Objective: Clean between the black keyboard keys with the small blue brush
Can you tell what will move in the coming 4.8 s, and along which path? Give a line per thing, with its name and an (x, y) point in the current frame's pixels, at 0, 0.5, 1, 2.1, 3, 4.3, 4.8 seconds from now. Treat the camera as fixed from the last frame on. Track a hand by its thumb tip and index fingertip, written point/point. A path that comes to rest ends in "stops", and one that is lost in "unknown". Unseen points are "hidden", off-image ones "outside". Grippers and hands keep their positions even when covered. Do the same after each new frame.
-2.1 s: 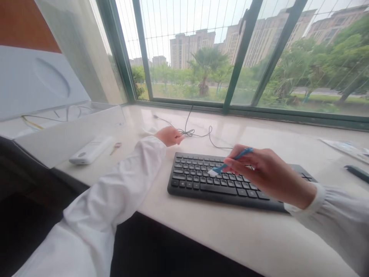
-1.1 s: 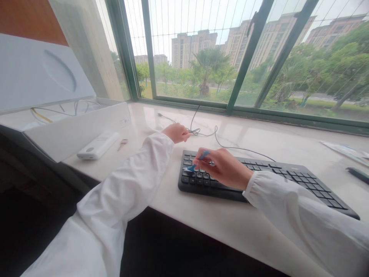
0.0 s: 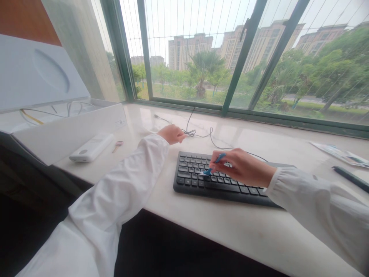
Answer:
small blue brush: (214, 165) (232, 167) (250, 170) (290, 175) (317, 177) (353, 172) (298, 175)
right hand: (212, 167)/(213, 170) (230, 168)/(231, 173) (248, 172)/(249, 176) (288, 177)/(289, 182) (314, 178)/(315, 185) (339, 164)/(344, 175) (302, 168)/(302, 176)

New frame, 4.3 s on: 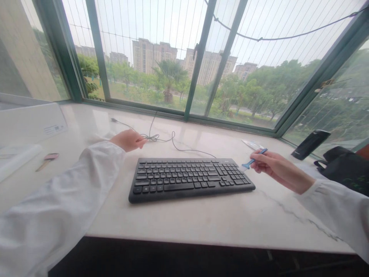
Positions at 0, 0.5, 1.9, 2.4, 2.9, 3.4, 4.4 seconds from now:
small blue brush: (254, 159) (225, 167) (151, 162) (158, 164) (171, 165) (184, 164) (214, 162)
right hand: (248, 155)/(251, 162) (226, 162)/(228, 167) (147, 161)/(154, 165) (156, 163)/(163, 166) (168, 163)/(176, 166) (181, 163)/(188, 166) (212, 162)/(217, 166)

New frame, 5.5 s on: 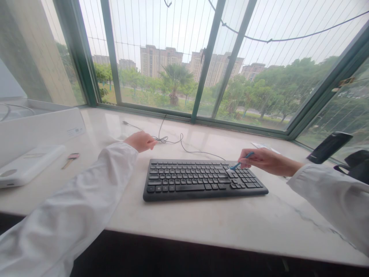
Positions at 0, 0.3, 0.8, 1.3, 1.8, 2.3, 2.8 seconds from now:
small blue brush: (242, 162) (229, 157) (160, 154) (157, 158) (165, 160) (177, 160) (196, 161)
right hand: (241, 161)/(244, 166) (229, 155)/(229, 159) (157, 154)/(162, 157) (155, 158)/(160, 161) (162, 159)/(167, 161) (175, 159)/(179, 162) (194, 161)/(198, 163)

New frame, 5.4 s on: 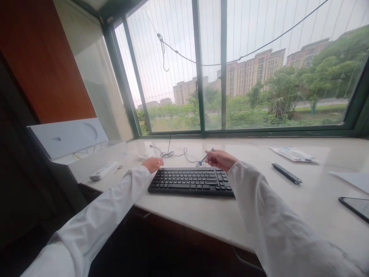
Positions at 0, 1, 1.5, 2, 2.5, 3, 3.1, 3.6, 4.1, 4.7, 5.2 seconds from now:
small blue brush: (205, 158) (201, 157) (161, 156) (160, 161) (164, 162) (167, 162) (168, 162) (174, 162) (186, 162) (202, 162) (214, 161)
left hand: (164, 165)/(163, 163) (170, 153)/(168, 154) (166, 153)/(165, 152) (167, 153)/(166, 152) (166, 154)/(166, 154) (167, 154)/(166, 156) stops
right hand: (202, 151)/(208, 155) (197, 155)/(205, 158) (158, 154)/(163, 157) (160, 158)/(162, 161) (164, 159)/(165, 163) (167, 158)/(169, 163) (168, 158)/(169, 163) (174, 159)/(176, 162) (185, 158)/(189, 162) (201, 158)/(205, 162) (213, 158)/(216, 162)

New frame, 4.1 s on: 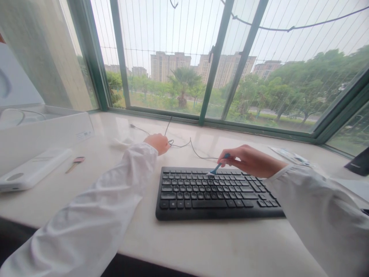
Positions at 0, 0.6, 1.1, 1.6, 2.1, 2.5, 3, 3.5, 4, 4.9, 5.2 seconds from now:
small blue brush: (219, 165) (239, 166) (252, 166) (261, 166) (270, 166) (279, 164) (204, 152) (175, 158) (186, 160) (228, 160) (252, 161)
right hand: (221, 161)/(220, 166) (242, 163)/(240, 166) (256, 163)/(252, 166) unknown

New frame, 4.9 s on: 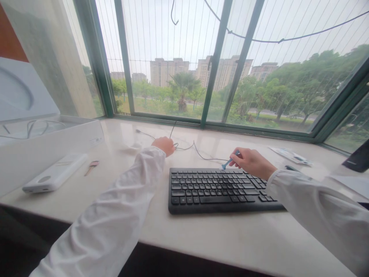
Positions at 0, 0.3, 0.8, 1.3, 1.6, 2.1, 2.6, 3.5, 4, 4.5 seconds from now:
small blue brush: (231, 160) (253, 160) (265, 157) (266, 162) (276, 161) (271, 170) (276, 171) (297, 168) (279, 173) (287, 177)
right hand: (231, 158)/(232, 161) (253, 158)/(254, 161) (267, 154)/(267, 157) (266, 159)/(268, 162) (277, 158)/(278, 162) (277, 165)/(272, 169) (285, 166)/(280, 169) (298, 165)/(299, 166) (286, 170)/(280, 173) (293, 173)/(289, 177)

